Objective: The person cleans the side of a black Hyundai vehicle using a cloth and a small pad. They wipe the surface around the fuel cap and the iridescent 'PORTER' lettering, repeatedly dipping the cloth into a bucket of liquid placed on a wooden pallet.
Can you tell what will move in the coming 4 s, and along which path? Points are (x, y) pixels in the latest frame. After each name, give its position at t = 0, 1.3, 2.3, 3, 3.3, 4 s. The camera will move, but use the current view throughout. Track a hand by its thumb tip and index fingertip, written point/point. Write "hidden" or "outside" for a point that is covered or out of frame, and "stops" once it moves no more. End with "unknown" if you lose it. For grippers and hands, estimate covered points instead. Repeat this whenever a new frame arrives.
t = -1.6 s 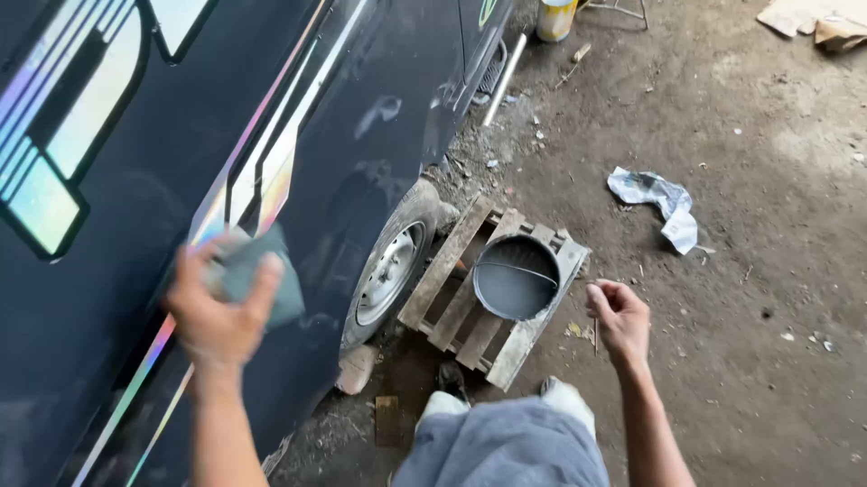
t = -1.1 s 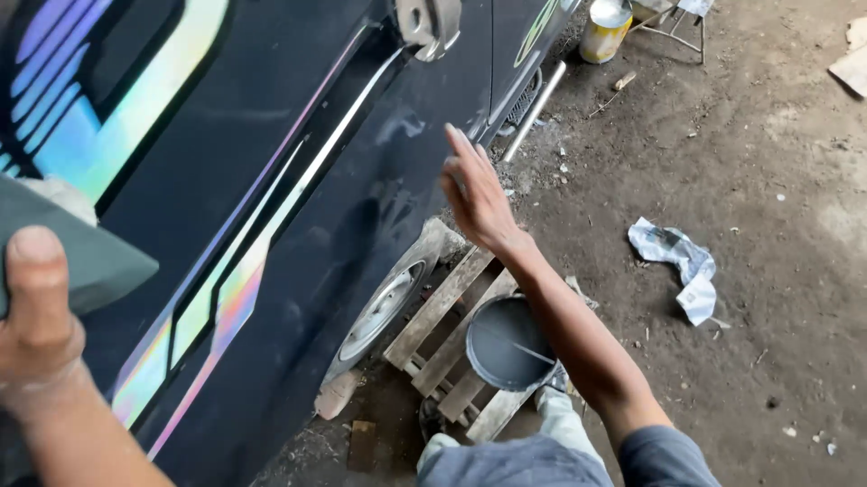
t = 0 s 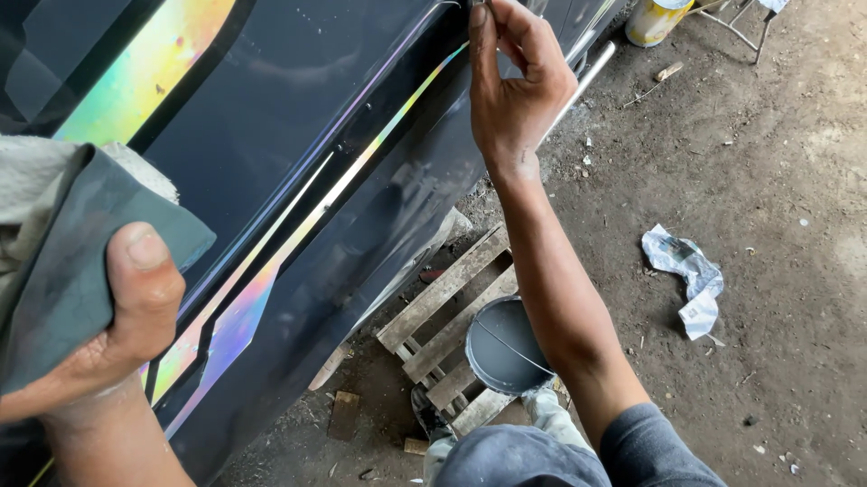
dark green sanding pad: (95, 257) (432, 171) hidden hidden hidden (465, 150)
off-white cloth: (34, 189) (418, 175) hidden hidden hidden (338, 226)
left hand: (129, 268)/(97, 237) (431, 201)/(414, 87) (452, 173)/(446, 53) (445, 156)/(459, 39) (435, 153)/(458, 35) (426, 164)/(457, 76)
right hand: (482, 12)/outside (509, 68)/(483, 17) (480, 64)/(488, 61) (488, 53)/(494, 52) stops

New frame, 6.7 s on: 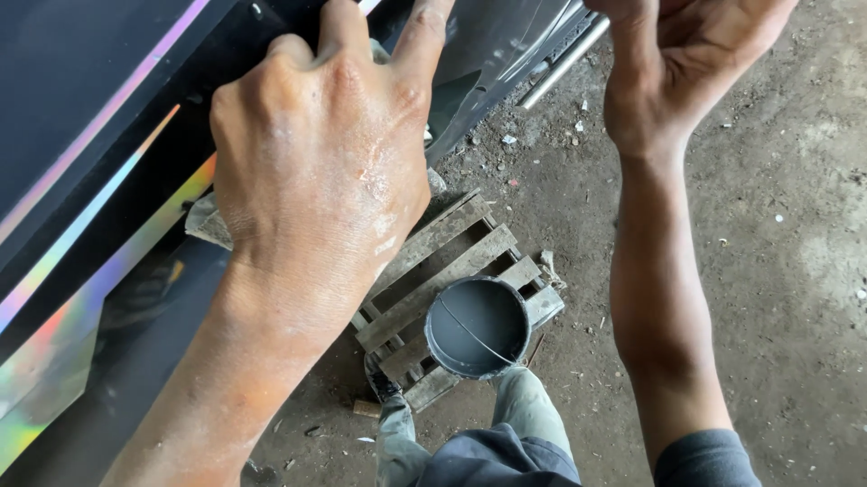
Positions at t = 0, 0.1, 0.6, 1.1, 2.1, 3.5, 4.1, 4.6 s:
dark green sanding pad: (450, 103) (448, 102) hidden hidden hidden hidden (442, 404) (501, 484)
off-white cloth: (207, 222) (210, 225) (287, 220) (296, 214) (286, 212) (330, 142) (461, 343) (485, 450)
left hand: (359, 87)/outside (363, 94)/outside (408, 87)/outside (385, 94)/outside (394, 167)/(395, 153) (405, 98)/(409, 89) (476, 387)/(482, 318) outside/(500, 433)
right hand: outside outside/(644, 24) unknown

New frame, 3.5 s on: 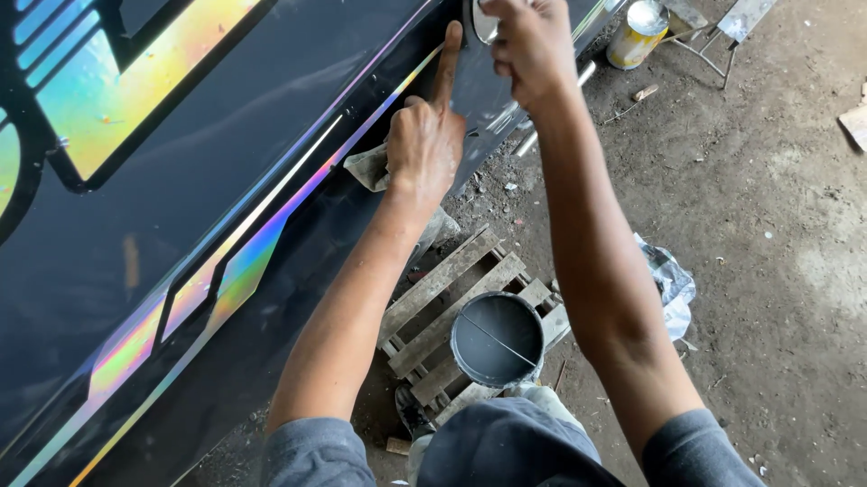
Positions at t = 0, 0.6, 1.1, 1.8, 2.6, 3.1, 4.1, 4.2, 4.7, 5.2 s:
dark green sanding pad: hidden (470, 367) (533, 465) outside outside outside outside outside outside outside
off-white cloth: (370, 166) (481, 314) (514, 432) outside outside outside hidden hidden hidden hidden
left hand: (423, 131)/(425, 125) (497, 348)/(496, 293) (549, 471)/(526, 420) outside outside outside outside outside outside outside
right hand: outside/(495, 16) (538, 273)/(531, 271) (550, 422)/(533, 414) outside outside outside outside outside outside outside

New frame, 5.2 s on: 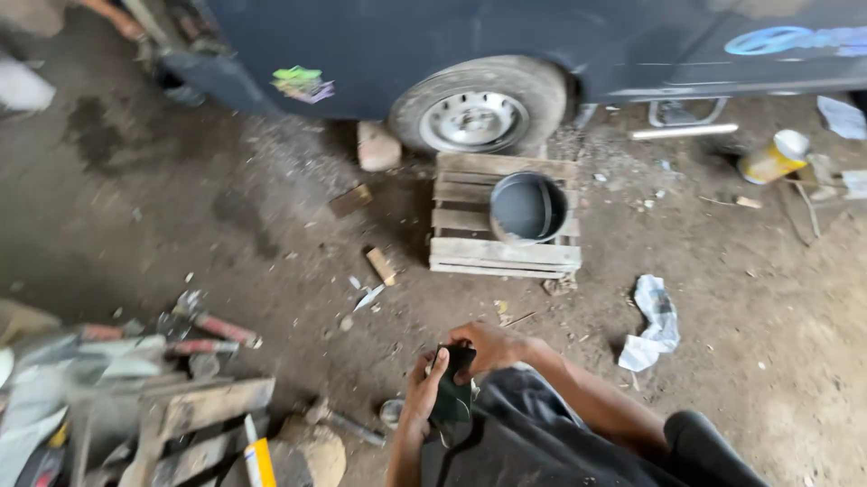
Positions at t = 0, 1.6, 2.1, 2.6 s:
dark green sanding pad: (454, 383) (484, 272) (493, 281) (520, 268)
left hand: (441, 354)/(443, 355) (486, 273)/(476, 274) (498, 281)/(491, 273) (518, 265)/(510, 257)

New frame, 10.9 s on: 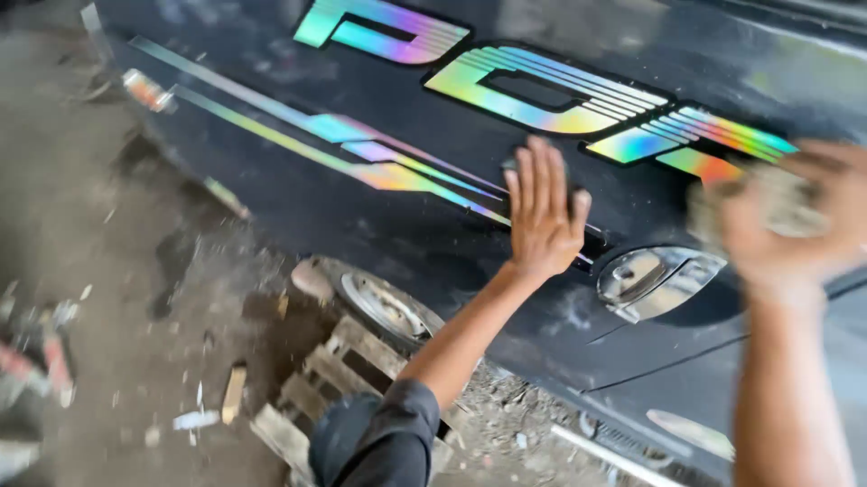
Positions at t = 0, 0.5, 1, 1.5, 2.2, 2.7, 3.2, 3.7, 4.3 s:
dark green sanding pad: (539, 183) (454, 185) (388, 258) (321, 451) hidden hidden hidden hidden hidden
off-white cloth: (765, 206) (697, 190) (577, 260) (302, 474) (318, 461) (333, 462) (340, 479) (271, 437) (270, 441)
dark bucket with wire handle: (345, 433) (345, 433) (345, 433) (345, 433) (345, 433) (359, 447) (364, 444) (336, 400) (321, 425)
left hand: (553, 175)/(515, 136) (478, 206)/(469, 159) (375, 262)/(400, 255) (322, 455)/(326, 472) (313, 455)/(323, 449) (338, 432)/(345, 448) (348, 456)/(358, 461) (278, 417)/(284, 423) (285, 417)/(290, 434)
right hand: (721, 166)/(749, 152) (705, 170)/(746, 174) (579, 245)/(589, 252) (339, 453)/(342, 449) (391, 477)/(397, 477) (383, 471)/(401, 456) outside/(433, 477) (377, 466)/(396, 447) outside

